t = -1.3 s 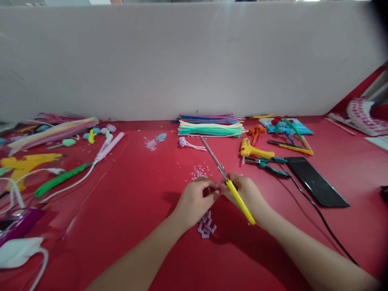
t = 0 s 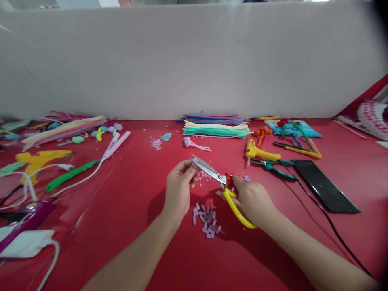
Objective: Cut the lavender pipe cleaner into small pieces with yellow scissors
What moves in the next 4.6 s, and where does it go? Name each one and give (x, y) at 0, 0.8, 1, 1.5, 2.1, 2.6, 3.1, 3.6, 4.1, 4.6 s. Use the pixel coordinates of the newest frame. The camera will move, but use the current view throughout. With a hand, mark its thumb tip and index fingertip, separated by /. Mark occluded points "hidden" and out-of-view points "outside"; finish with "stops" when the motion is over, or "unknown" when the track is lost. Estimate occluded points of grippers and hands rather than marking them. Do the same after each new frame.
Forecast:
yellow-handled scissors: (224, 187) (224, 185) (228, 182) (234, 182) (233, 183) (228, 181) (222, 187) (222, 187) (222, 187) (230, 181)
short lavender pipe cleaner piece: (195, 161) (195, 160) (195, 161) (221, 184) (224, 189) (204, 167) (195, 162) (193, 162) (194, 163) (203, 167)
left hand: (197, 167)/(197, 166) (197, 166)/(198, 165) (197, 166)/(197, 165) (221, 183)/(221, 186) (220, 192)/(224, 193) (205, 171)/(204, 170) (196, 169)/(196, 168) (195, 169)/(195, 169) (196, 168)/(197, 169) (204, 170)/(205, 172)
right hand: (223, 192)/(234, 190) (226, 191)/(236, 191) (227, 189)/(238, 189) (228, 186)/(232, 188) (229, 190)/(230, 190) (226, 189)/(237, 186) (222, 194)/(233, 192) (224, 195)/(233, 193) (226, 193)/(233, 194) (228, 185)/(235, 187)

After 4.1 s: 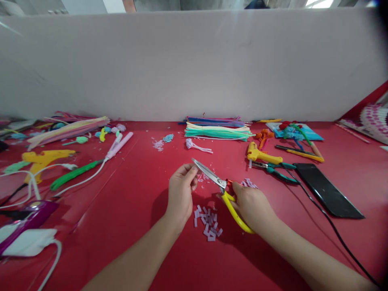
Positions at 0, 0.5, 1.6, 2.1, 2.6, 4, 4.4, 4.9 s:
yellow-handled scissors: (224, 189) (232, 183) (232, 190) (226, 187) (227, 188) (234, 180) (236, 185) (245, 175)
short lavender pipe cleaner piece: (196, 164) (205, 168) (225, 191) (198, 166) (196, 164) (204, 167) (224, 190) (245, 191)
left hand: (198, 169)/(199, 171) (206, 172)/(207, 174) (220, 196)/(226, 196) (203, 171)/(201, 171) (199, 171)/(198, 174) (206, 171)/(206, 172) (222, 193)/(227, 194) (210, 180)/(211, 183)
right hand: (228, 195)/(235, 196) (229, 188)/(237, 189) (229, 195)/(234, 196) (225, 194)/(236, 192) (226, 193)/(236, 193) (232, 187)/(243, 187) (229, 191)/(230, 190) (246, 181)/(250, 186)

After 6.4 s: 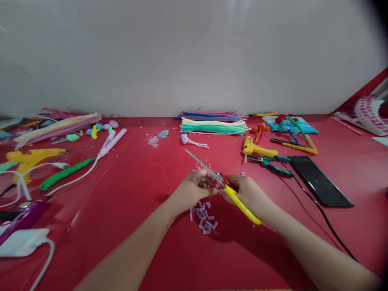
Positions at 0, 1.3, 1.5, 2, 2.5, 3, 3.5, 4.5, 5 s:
yellow-handled scissors: (225, 186) (224, 180) (223, 182) (223, 182) (224, 182) (227, 177) (236, 174) (224, 180) (224, 181)
short lavender pipe cleaner piece: (217, 187) (194, 159) (192, 158) (192, 158) (191, 158) (199, 162) (220, 185) (193, 159) (192, 159)
left hand: (218, 191)/(219, 184) (195, 164)/(196, 166) (194, 164)/(195, 165) (195, 164)/(194, 168) (194, 163)/(195, 167) (201, 166)/(203, 168) (221, 186)/(222, 191) (197, 165)/(197, 166) (195, 163)/(196, 167)
right hand: (223, 192)/(228, 195) (222, 187)/(235, 186) (221, 187)/(233, 187) (222, 187)/(233, 187) (224, 186)/(234, 187) (226, 182)/(236, 183) (224, 184)/(224, 186) (222, 187)/(233, 186) (223, 186)/(234, 186)

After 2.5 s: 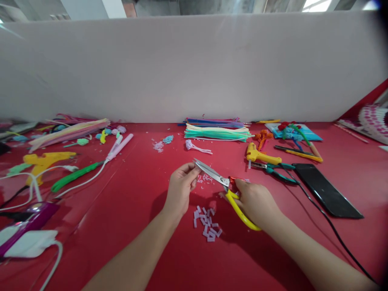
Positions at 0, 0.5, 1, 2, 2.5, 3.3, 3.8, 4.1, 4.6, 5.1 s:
yellow-handled scissors: (228, 188) (231, 183) (240, 181) (228, 187) (228, 187) (229, 188) (232, 187) (233, 192) (238, 188) (230, 186)
short lavender pipe cleaner piece: (197, 163) (205, 168) (225, 191) (198, 165) (198, 165) (198, 165) (213, 177) (224, 194) (224, 193) (202, 167)
left hand: (200, 169)/(200, 173) (206, 172)/(208, 174) (226, 193)/(227, 198) (202, 170)/(202, 172) (200, 169)/(201, 172) (200, 168)/(202, 169) (213, 180)/(213, 182) (220, 196)/(223, 198) (224, 198)/(225, 201) (204, 171)/(203, 172)
right hand: (229, 193)/(239, 194) (230, 188)/(240, 189) (228, 190)/(229, 193) (226, 193)/(237, 192) (228, 193)/(238, 192) (229, 192)/(240, 194) (232, 191)/(235, 191) (229, 195)/(232, 197) (229, 192)/(228, 195) (228, 193)/(239, 191)

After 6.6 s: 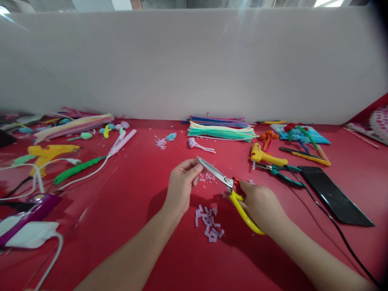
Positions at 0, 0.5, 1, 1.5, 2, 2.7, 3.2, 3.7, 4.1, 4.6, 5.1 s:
yellow-handled scissors: (232, 189) (241, 182) (246, 182) (246, 184) (232, 188) (231, 189) (231, 189) (231, 189) (237, 182) (246, 185) (245, 184)
short lavender pipe cleaner piece: (199, 161) (218, 177) (229, 191) (229, 192) (206, 166) (200, 161) (200, 162) (199, 160) (202, 162) (228, 188) (228, 188)
left hand: (202, 166)/(204, 168) (217, 181)/(218, 183) (228, 193)/(232, 195) (228, 195)/(229, 196) (209, 171)/(208, 171) (203, 168)/(203, 171) (202, 167)/(203, 169) (202, 167)/(203, 168) (204, 167)/(205, 168) (228, 190)/(229, 193) (229, 190)/(229, 196)
right hand: (231, 195)/(242, 196) (232, 187)/(236, 190) (233, 190)/(233, 193) (233, 191)/(233, 193) (230, 195)/(241, 195) (229, 194)/(240, 195) (230, 194)/(240, 195) (231, 194)/(242, 196) (237, 188)/(248, 188) (233, 190)/(233, 191) (235, 191)/(232, 192)

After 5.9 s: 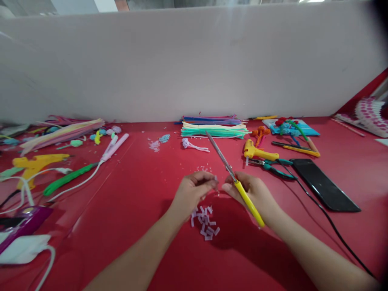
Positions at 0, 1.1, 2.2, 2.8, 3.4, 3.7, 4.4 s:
yellow-handled scissors: (235, 180) (225, 188) (230, 187) (244, 176) (234, 178) stops
short lavender pipe cleaner piece: (216, 179) (193, 162) (220, 189) (241, 185) hidden hidden hidden
left hand: (216, 183)/(216, 183) (196, 168)/(197, 170) (218, 190)/(219, 193) (202, 174)/(203, 177) (205, 209)/(211, 212) (204, 202)/(208, 205) (214, 199)/(211, 183)
right hand: (226, 190)/(231, 191) (222, 193)/(235, 195) (226, 190)/(229, 192) (245, 183)/(248, 188) (236, 183)/(241, 186) (233, 184)/(240, 186) (239, 185)/(241, 185)

